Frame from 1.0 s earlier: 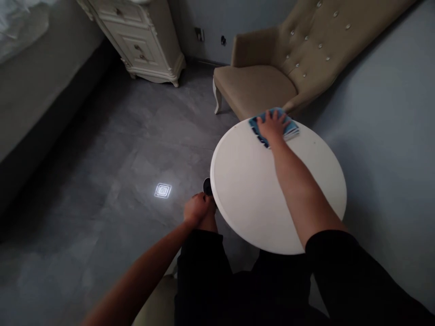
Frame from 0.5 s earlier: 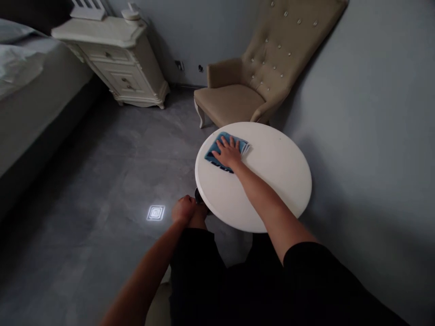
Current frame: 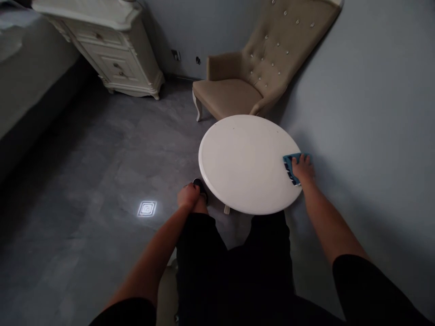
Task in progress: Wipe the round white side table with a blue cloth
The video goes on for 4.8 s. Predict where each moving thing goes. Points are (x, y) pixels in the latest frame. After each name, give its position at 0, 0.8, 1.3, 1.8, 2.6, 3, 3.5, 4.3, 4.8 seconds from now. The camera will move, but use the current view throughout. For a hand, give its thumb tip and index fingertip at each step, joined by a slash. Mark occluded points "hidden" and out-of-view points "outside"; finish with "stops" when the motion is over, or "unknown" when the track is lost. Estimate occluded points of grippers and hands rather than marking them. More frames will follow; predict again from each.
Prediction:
blue patterned cloth: (233, 151) (241, 168) (292, 178) (219, 185) (295, 176) (292, 149) (287, 192) (283, 139) (279, 167)

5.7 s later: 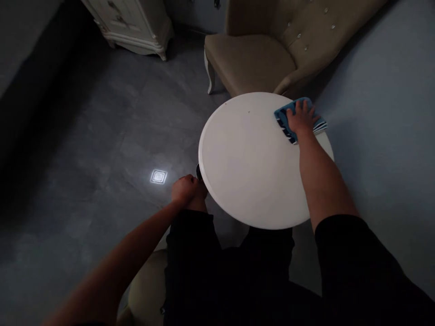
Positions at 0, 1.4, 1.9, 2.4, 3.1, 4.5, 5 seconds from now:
blue patterned cloth: (298, 120) (294, 114) (272, 179) (265, 166) (273, 130) (261, 120) (233, 204)
right hand: (291, 106)/(301, 102) (286, 100)/(298, 95) (257, 177)/(262, 159) (250, 165)/(253, 148) (259, 121)/(267, 111) (247, 114)/(256, 104) (215, 214)/(211, 190)

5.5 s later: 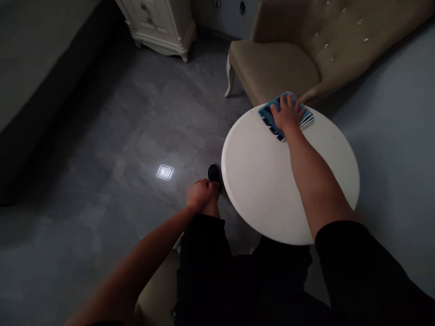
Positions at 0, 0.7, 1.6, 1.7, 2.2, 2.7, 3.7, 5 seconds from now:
blue patterned cloth: (285, 116) (245, 208) (342, 154) (334, 138) (251, 123) (272, 223) (307, 115) (342, 199)
right hand: (273, 102)/(282, 96) (235, 225)/(223, 207) (348, 140)/(357, 138) (336, 124)/(344, 122) (236, 119)/(241, 107) (258, 240)/(253, 216) (299, 101)/(305, 101) (345, 191)/(356, 183)

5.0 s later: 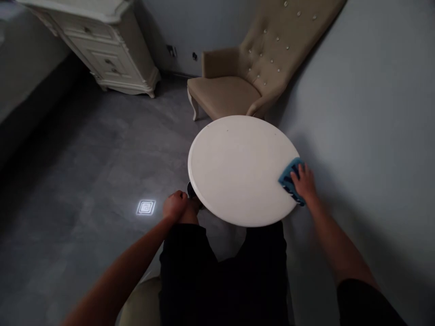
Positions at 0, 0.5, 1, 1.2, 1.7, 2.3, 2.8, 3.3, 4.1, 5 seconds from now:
blue patterned cloth: (293, 180) (258, 126) (192, 163) (207, 201) (289, 198) (269, 131) (196, 147) (241, 218) (288, 152) (200, 192)
left hand: (184, 194)/(185, 199) (183, 191)/(185, 197) (175, 193)/(175, 191) (174, 194)/(172, 191) (180, 192)/(177, 189) (183, 190)/(182, 189) (176, 192)/(176, 189) (178, 193)/(176, 190) (181, 191)/(180, 189) (179, 193)/(180, 196)
right hand: (291, 173)/(299, 165) (250, 116)/(257, 115) (178, 171)/(178, 162) (200, 218)/(188, 208) (284, 198)/(284, 184) (262, 120)/(271, 120) (183, 150)/(186, 143) (237, 231)/(226, 219) (285, 134)/(292, 137) (192, 198)/(183, 188)

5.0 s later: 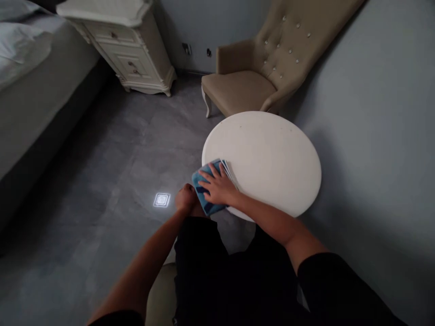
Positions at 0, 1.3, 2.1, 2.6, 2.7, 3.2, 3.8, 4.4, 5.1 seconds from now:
blue patterned cloth: (213, 187) (249, 117) (257, 211) (308, 171) (305, 156) (240, 119) (232, 202) (313, 171) (221, 126)
right hand: (205, 192)/(197, 182) (240, 108)/(248, 108) (249, 215)/(246, 199) (309, 160)/(319, 154) (306, 145)/(316, 141) (233, 112)/(237, 109) (225, 212)/(218, 195) (313, 160)/(323, 156) (211, 121)/(218, 118)

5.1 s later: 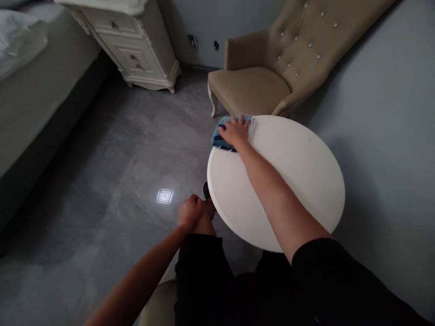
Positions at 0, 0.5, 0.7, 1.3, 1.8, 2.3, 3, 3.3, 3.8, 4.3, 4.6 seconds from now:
blue patterned cloth: (231, 133) (246, 234) (295, 244) (324, 154) (227, 137) (251, 235) (328, 164) (286, 127) (220, 179) (320, 228) (328, 177)
right hand: (221, 128)/(227, 124) (242, 243)/(230, 226) (287, 242)/(281, 221) (330, 142)/(331, 145) (214, 136)/(219, 130) (246, 246)/(240, 225) (330, 152)/(339, 148) (279, 118)/(286, 114) (209, 182)/(209, 165) (307, 221)/(311, 201) (321, 165)/(332, 158)

